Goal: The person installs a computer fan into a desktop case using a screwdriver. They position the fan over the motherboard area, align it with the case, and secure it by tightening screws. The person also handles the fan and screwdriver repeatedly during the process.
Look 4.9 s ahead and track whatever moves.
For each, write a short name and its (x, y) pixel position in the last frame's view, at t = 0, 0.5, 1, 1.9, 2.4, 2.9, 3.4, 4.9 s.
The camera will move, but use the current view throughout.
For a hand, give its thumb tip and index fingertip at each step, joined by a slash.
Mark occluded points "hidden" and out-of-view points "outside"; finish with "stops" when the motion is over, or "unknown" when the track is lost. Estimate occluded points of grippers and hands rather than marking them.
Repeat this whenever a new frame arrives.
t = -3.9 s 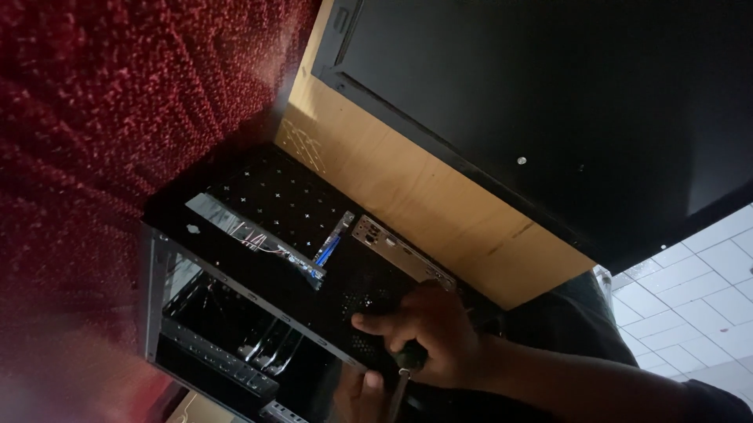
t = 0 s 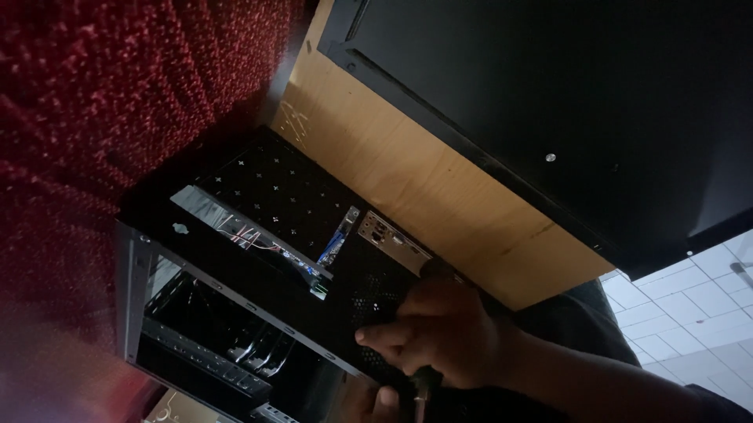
screwdriver with black and green handle: (422, 395) (428, 397) (433, 400) (460, 294) (459, 298) (454, 275) (483, 235) (458, 263)
black case fan: hidden hidden hidden (358, 363) (364, 358) (370, 352) (367, 328) (388, 300)
small silver screw: hidden hidden hidden (384, 313) (385, 318) (390, 305) (426, 251) (393, 290)
left hand: (385, 381)/(408, 346) (386, 380)/(379, 334) (404, 380)/(391, 336) (401, 385)/(393, 341) (403, 377)/(405, 346) (410, 376)/(384, 322) (388, 331)/(385, 343) (414, 316)/(384, 278)
right hand: (373, 358)/(370, 345) (386, 367)/(412, 376) (394, 376)/(417, 374) (479, 293)/(477, 287) (478, 298)/(474, 288) (502, 286)/(461, 263) (528, 260)/(500, 218) (477, 276)/(475, 250)

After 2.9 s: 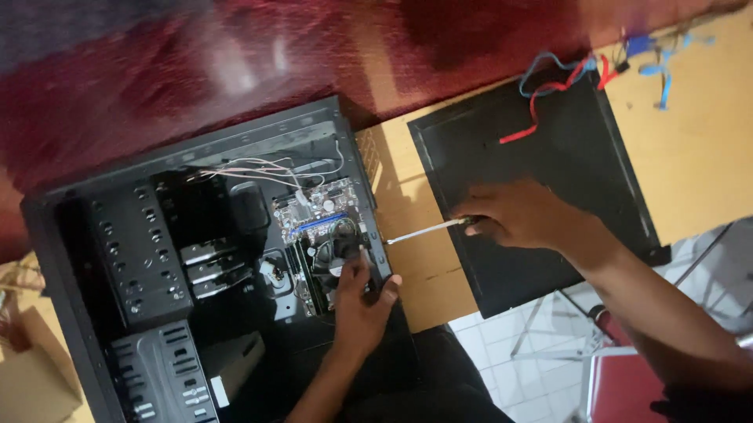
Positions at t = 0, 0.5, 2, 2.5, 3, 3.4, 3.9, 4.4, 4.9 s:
screwdriver with black and green handle: (447, 224) (461, 217) (454, 216) (452, 225) stops
small silver screw: (389, 242) (407, 234) (391, 237) stops
left hand: (395, 278)/(380, 251) (372, 264)/(368, 269) (379, 274)/(366, 245) (376, 275)/(362, 245) (378, 278)/(365, 247) (379, 277)/(365, 247) (382, 276)/(368, 248) (379, 277)/(371, 254) (375, 275)/(367, 254)
right hand: (472, 231)/(454, 218) (481, 228)/(475, 207) (466, 220)/(465, 212) (473, 244)/(462, 220) (460, 229)/(467, 222) (464, 230)/(466, 231) (468, 234)/(465, 213) (468, 232)/(478, 225) (466, 238)/(470, 211)

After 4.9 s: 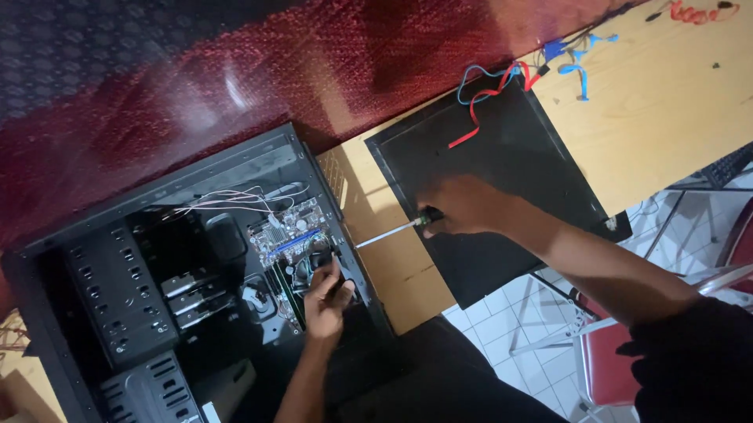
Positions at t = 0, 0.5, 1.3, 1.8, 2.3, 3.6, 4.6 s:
left hand: (351, 283)/(342, 264) (354, 286)/(349, 276) (370, 287)/(342, 267) stops
right hand: (426, 233)/(427, 208) (423, 234)/(425, 209) (424, 234)/(417, 213) (424, 233)/(416, 211) (427, 234)/(436, 237) (428, 242)/(428, 218) (434, 256)/(428, 238)

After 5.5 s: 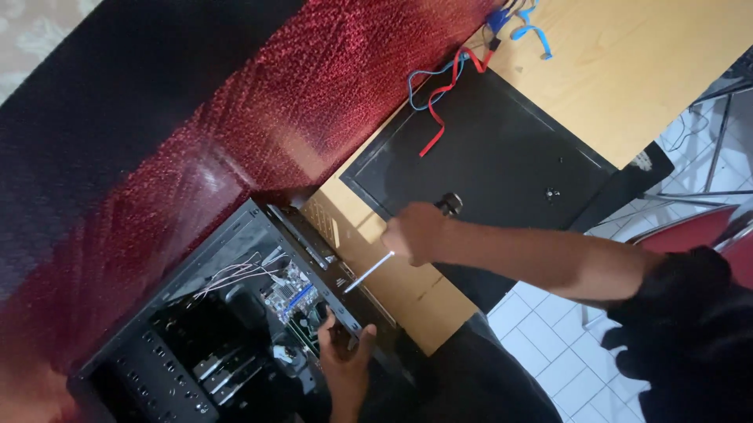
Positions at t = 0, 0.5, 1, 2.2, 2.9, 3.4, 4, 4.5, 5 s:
screwdriver with black and green handle: (391, 254) (397, 257) (387, 258) (392, 258) (391, 248) (398, 254) (506, 331) (464, 232) (430, 231)
black case fan: (337, 330) (337, 330) (339, 329) (334, 331) (333, 333) (332, 335) (329, 349) (333, 357) (333, 357)
left hand: (370, 325)/(337, 307) (372, 325)/(338, 308) (372, 324)/(339, 305) (370, 327)/(338, 304) (371, 328)/(346, 307) (373, 328)/(344, 305) (372, 333)/(333, 309) (350, 409)/(342, 381) outside
right hand: (416, 251)/(404, 248) (412, 269)/(407, 251) (394, 239)/(408, 242) (399, 249)/(404, 247) (422, 267)/(419, 251) (427, 273)/(421, 260) (510, 324)/(505, 319) (464, 250)/(470, 241) (433, 244)/(443, 243)

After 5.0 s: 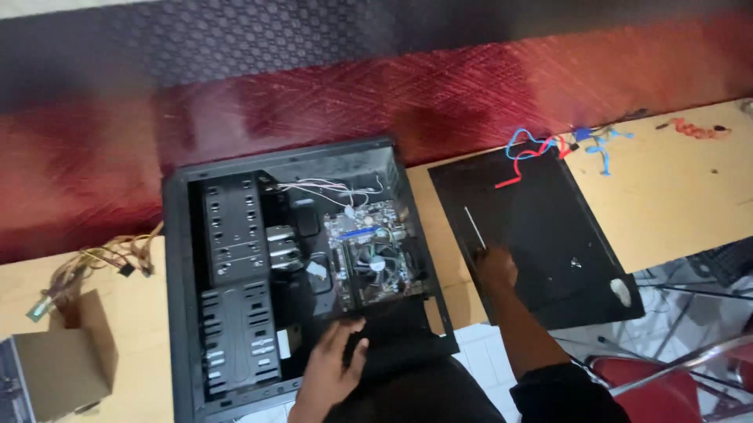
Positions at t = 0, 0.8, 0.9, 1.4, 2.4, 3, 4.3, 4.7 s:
screwdriver with black and green handle: (481, 241) (570, 291) (585, 285) (572, 250) (581, 250) (527, 265) (472, 300) (471, 310)
left hand: (366, 342)/(364, 325) (369, 333)/(360, 318) (368, 330)/(357, 317) (361, 318)/(348, 307) (366, 323)/(353, 311) (448, 321)/(445, 292) (404, 306)/(407, 296) (411, 310)/(411, 299)
right hand: (481, 250)/(485, 256) (552, 292)/(552, 289) (565, 286)/(566, 282) (569, 263)/(567, 264) (574, 257)/(582, 266) (500, 276)/(498, 271) (486, 314)/(461, 289) (490, 328)/(460, 301)

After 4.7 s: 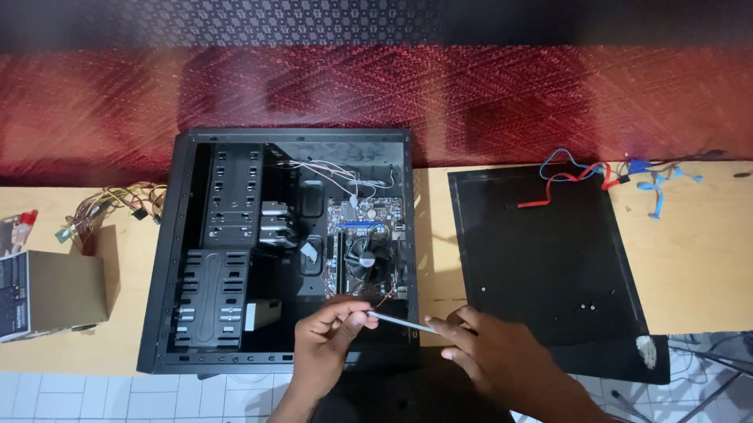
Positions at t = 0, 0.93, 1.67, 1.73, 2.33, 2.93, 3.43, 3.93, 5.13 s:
screwdriver with black and green handle: (435, 331) (443, 350) (484, 325) (483, 324) (466, 324) (468, 322) (463, 324) (460, 324) (457, 330)
small silver screw: (368, 313) (397, 319) (442, 280) (444, 286) (420, 293) (423, 289) (419, 290) (417, 292) (413, 298)
left hand: (364, 316)/(369, 305) (395, 316)/(407, 321) (419, 312)/(383, 263) (422, 312)/(389, 263) (424, 310)/(390, 275) (428, 308)/(386, 270) (421, 313)/(387, 283) (427, 310)/(398, 296) (427, 309)/(396, 287)
right hand: (449, 355)/(427, 319) (457, 361)/(434, 353) (494, 330)/(473, 321) (494, 330)/(472, 321) (475, 332)/(458, 319) (476, 333)/(459, 316) (472, 336)/(456, 317) (469, 336)/(454, 320) (468, 345)/(451, 320)

